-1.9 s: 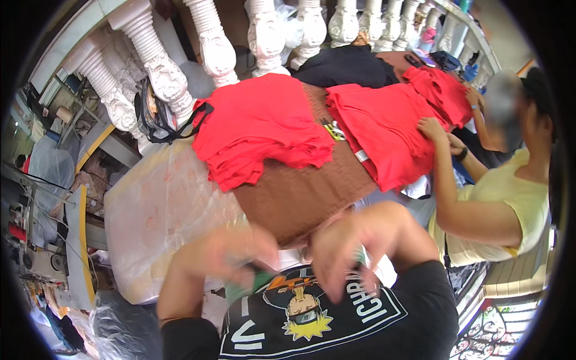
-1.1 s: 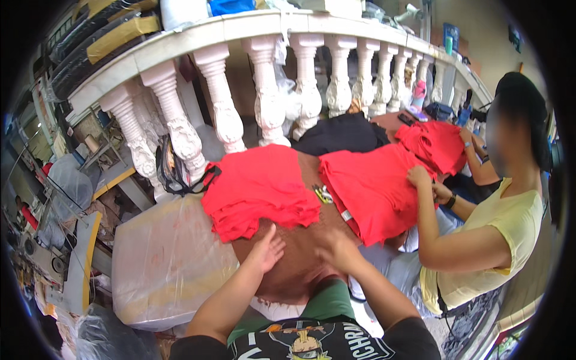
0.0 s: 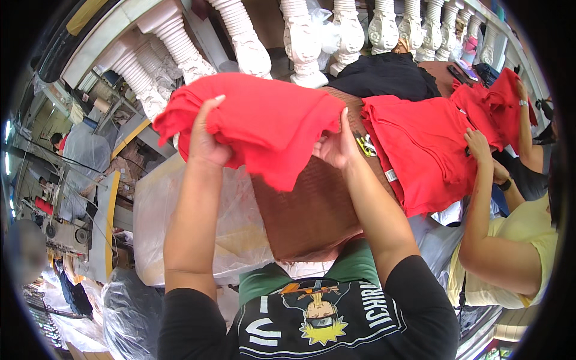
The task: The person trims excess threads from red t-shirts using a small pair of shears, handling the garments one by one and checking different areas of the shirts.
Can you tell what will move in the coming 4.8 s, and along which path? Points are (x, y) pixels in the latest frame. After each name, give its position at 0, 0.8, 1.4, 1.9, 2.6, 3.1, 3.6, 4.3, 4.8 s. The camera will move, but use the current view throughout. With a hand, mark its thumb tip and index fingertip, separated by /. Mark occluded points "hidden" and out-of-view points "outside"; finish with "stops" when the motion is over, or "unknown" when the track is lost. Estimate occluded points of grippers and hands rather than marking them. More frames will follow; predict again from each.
small thread shears: (364, 145) (364, 145) (364, 145) (364, 145) (364, 145) (360, 138) (353, 144) (371, 198) (374, 188)
stack of red t-shirts: (256, 121) (241, 154) (226, 162) stops
crumpled red t-shirt bunch: hidden (335, 130) (328, 120) (329, 64) (200, 104) (257, 141) stops
red t-shirt with white tag: hidden hidden hidden hidden hidden (455, 105) (455, 105) (411, 143) (406, 124)
left hand: (219, 96)/(233, 91) (194, 174)/(188, 168) (273, 187)/(260, 164) (277, 185)/(281, 165) (281, 190)/(284, 170) (268, 192)/(271, 174) (268, 190)/(270, 173) (383, 143)/(377, 149) (393, 54)/(384, 58)
right hand: (343, 107)/(312, 119) (305, 205)/(299, 190) (353, 144)/(356, 133) outside (300, 16)/(305, 18) (361, 150)/(364, 145) (355, 152)/(357, 145) (356, 212)/(348, 216) (356, 202)/(345, 200)

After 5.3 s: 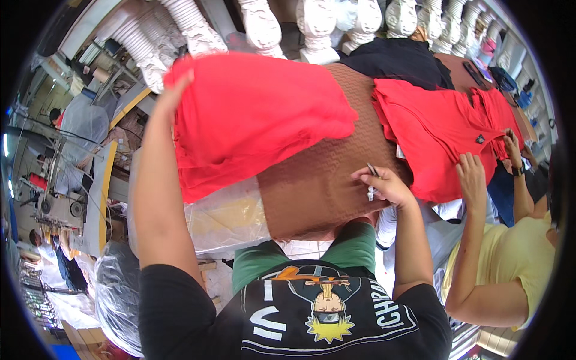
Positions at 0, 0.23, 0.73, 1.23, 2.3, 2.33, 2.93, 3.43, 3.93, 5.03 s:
small thread shears: (373, 172) (378, 121) hidden hidden (402, 121) (396, 117) (400, 108) (365, 183) (401, 187) (338, 218)
red t-shirt with white tag: (256, 108) (265, 116) (252, 109) (292, 97) (287, 111) (287, 111) (260, 111) (281, 154) (223, 241) (204, 151)
left hand: (199, 68)/(199, 68) (194, 138)/(180, 141) (194, 125)/(204, 122) (225, 103)/(226, 107) (202, 153)/(197, 150) (204, 147)/(198, 144) (166, 147)/(163, 142) (221, 190)/(223, 185) (144, 195)/(151, 166) (143, 13)/(138, 10)
right hand: (367, 174)/(360, 174) (370, 116)/(368, 124) (324, 94)/(309, 96) (357, 87)/(361, 94) (388, 125)/(388, 121) (385, 117)/(385, 113) (385, 110)/(390, 104) (353, 191)/(360, 189) (383, 192)/(387, 174) (303, 237)/(306, 230)

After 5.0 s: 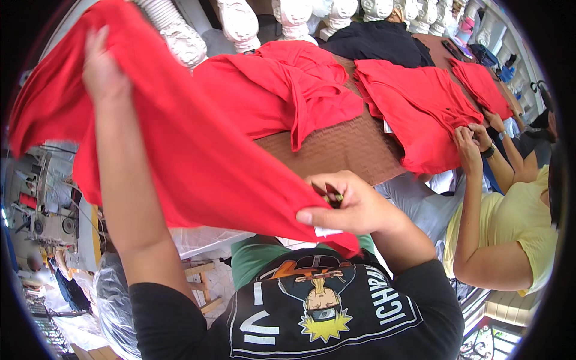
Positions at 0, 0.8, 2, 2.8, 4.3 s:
small thread shears: (330, 195) (384, 161) (312, 178) (322, 186) (312, 188)
red t-shirt with white tag: (180, 148) (271, 148) (254, 127) (255, 132) (249, 154)
left hand: (105, 21)/(99, 20) (317, 204)/(318, 194) (239, 174)/(239, 167) (231, 180)/(234, 174) (294, 184)/(291, 183)
right hand: (298, 221)/(300, 213) (373, 157)/(370, 157) (308, 183)/(308, 163) (327, 192)/(328, 180) (311, 193)/(308, 183)

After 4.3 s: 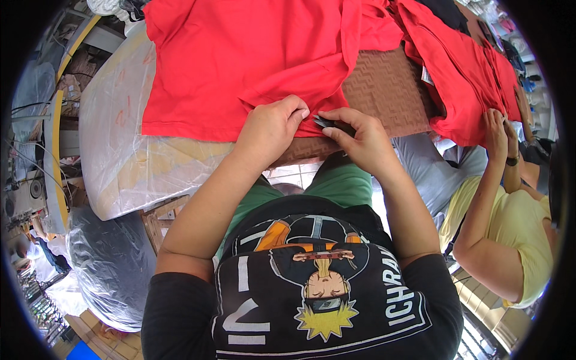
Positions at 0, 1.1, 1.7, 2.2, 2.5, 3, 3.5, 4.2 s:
small thread shears: (329, 124) (328, 120) (321, 120) (318, 118) (319, 119) (323, 116) (373, 124) (365, 109)
red t-shirt with white tag: (252, 63) (250, 62) (247, 61) (246, 59) (247, 58) (245, 58) (249, 50) (251, 58)
left hand: (306, 113)/(301, 111) (292, 121)/(296, 108) (285, 147)/(288, 147) (295, 120)/(297, 110) (288, 110)/(288, 104) (290, 152)/(289, 159) (290, 106)/(289, 98) (331, 116)/(331, 109)
right hand: (328, 131)/(324, 116) (326, 128)/(325, 113) (322, 131)/(321, 117) (317, 126)/(318, 112) (319, 125)/(318, 114) (325, 128)/(326, 113) (355, 127)/(354, 126) (349, 107)/(350, 114)

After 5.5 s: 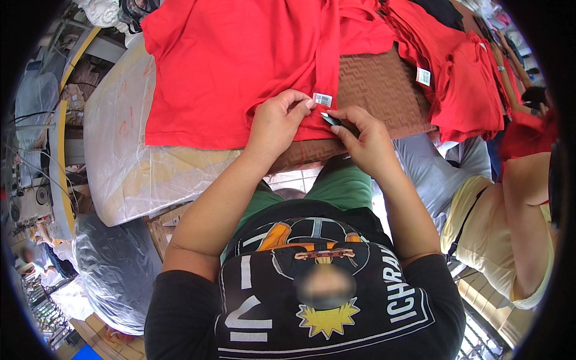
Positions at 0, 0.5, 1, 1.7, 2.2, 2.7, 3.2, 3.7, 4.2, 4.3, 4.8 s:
small thread shears: (335, 121) (329, 120) (332, 114) (324, 111) (335, 110) (333, 110) (324, 117) (356, 101) (344, 111) (351, 110) (332, 103)
red t-shirt with white tag: (239, 67) (239, 67) (241, 66) (235, 43) (237, 63) (238, 64) (239, 66) (237, 67) (236, 54) (237, 51) (231, 61)
left hand: (308, 102)/(308, 103) (306, 100)/(309, 102) (310, 148)/(306, 150) (307, 116)/(306, 110) (309, 111)/(308, 105) (312, 110)/(308, 103) (312, 110)/(308, 104) (284, 193)/(276, 181) (299, 90)/(298, 83) (298, 91)/(296, 85) (248, 127)/(248, 114)
right hand: (335, 127)/(332, 114) (332, 127)/(330, 114) (337, 120)/(335, 109) (326, 118)/(326, 107) (335, 118)/(334, 106) (334, 120)/(333, 107) (328, 123)/(326, 113) (354, 113)/(356, 96) (343, 120)/(345, 101) (346, 118)/(348, 99) (320, 106)/(322, 86)

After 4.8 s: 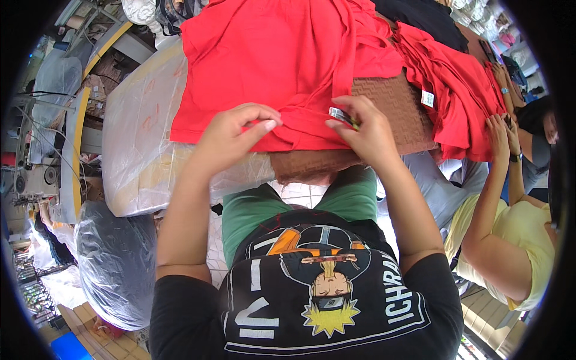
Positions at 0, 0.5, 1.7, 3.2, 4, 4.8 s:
small thread shears: (347, 119) (405, 130) (321, 105) (269, 136) (272, 128) (318, 127)
red t-shirt with white tag: (265, 72) (255, 75) (277, 86) (280, 90) (276, 96) (276, 80)
left hand: (276, 130)/(275, 121) (298, 132)/(301, 121) (259, 148)/(250, 130) (233, 129)/(240, 129) (204, 196)/(205, 195) (204, 128)/(206, 115)
right hand: (337, 121)/(339, 104) (385, 136)/(395, 107) (306, 113)/(308, 95) (267, 142)/(261, 132) (270, 137)/(265, 125) (311, 127)/(311, 116)

